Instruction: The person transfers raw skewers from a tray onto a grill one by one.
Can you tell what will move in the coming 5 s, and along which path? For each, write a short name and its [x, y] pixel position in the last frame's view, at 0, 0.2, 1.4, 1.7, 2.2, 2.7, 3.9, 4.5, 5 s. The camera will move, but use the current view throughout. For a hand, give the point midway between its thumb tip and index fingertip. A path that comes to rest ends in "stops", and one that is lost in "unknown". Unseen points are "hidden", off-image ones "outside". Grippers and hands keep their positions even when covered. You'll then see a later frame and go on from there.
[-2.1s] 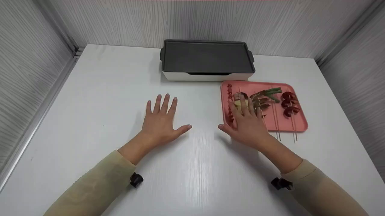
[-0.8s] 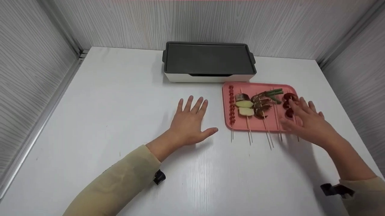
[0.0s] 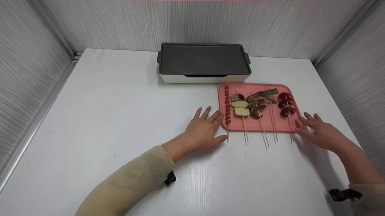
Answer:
pink tray: [259, 107] [260, 108] [244, 107] [234, 107] [220, 107] [211, 107] stops
left hand: [222, 122] [222, 123] [206, 122] [196, 122] [182, 123] [172, 123] [171, 122] [168, 120] [171, 130]
right hand: [294, 120] [292, 122] [278, 125] [269, 126] [256, 126] [248, 127] stops

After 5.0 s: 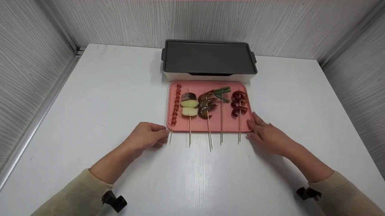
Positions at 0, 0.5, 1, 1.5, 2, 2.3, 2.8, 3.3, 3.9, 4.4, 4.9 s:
thin red sausage skewer: [176, 105] [177, 105] [176, 104] [175, 100] [173, 79] [171, 60] [172, 55] stops
left hand: [166, 129] [170, 131] [170, 130] [166, 130] [164, 111] [165, 90] [167, 77] [167, 76] [167, 99] [177, 128] [186, 137]

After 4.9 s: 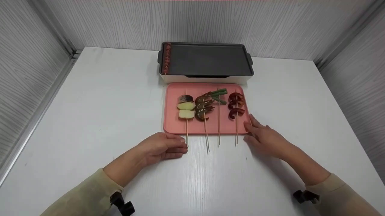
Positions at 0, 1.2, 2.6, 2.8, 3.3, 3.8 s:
yellow and purple vegetable skewer: [186, 106] [186, 105] [184, 70] [183, 58] [184, 53] [180, 56]
left hand: [182, 140] [185, 138] [180, 107] [182, 93] [187, 80] [185, 79]

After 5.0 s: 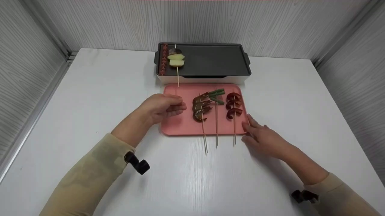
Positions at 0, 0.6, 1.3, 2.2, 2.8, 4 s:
shrimp skewer: [202, 107] [202, 107] [202, 107] [200, 107] [197, 102] [198, 53]
left hand: [181, 98] [193, 134] [205, 142] [202, 140] [197, 138] [200, 87]

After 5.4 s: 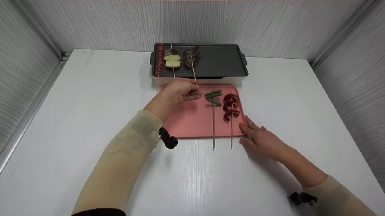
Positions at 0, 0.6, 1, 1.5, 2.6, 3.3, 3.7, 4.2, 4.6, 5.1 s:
dark red octopus skewer: [231, 107] [231, 107] [231, 107] [231, 107] [231, 107] [231, 107] [231, 106] [234, 109] [242, 91] [239, 56]
left hand: [196, 83] [196, 85] [182, 98] [168, 115] unknown

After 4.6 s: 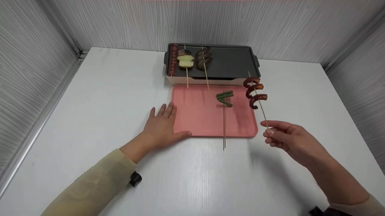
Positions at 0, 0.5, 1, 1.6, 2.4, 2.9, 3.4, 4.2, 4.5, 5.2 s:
green bean skewer: [224, 98] [224, 98] [224, 98] [224, 98] [224, 98] [224, 98] [224, 98] [225, 99] [226, 96] [236, 63]
dark red octopus skewer: [255, 92] [254, 58] [248, 55] [244, 58] stops
right hand: [260, 124] [257, 86] [249, 77] [248, 78] [253, 90] [247, 109] [233, 125] [221, 131] [224, 130] [232, 103]

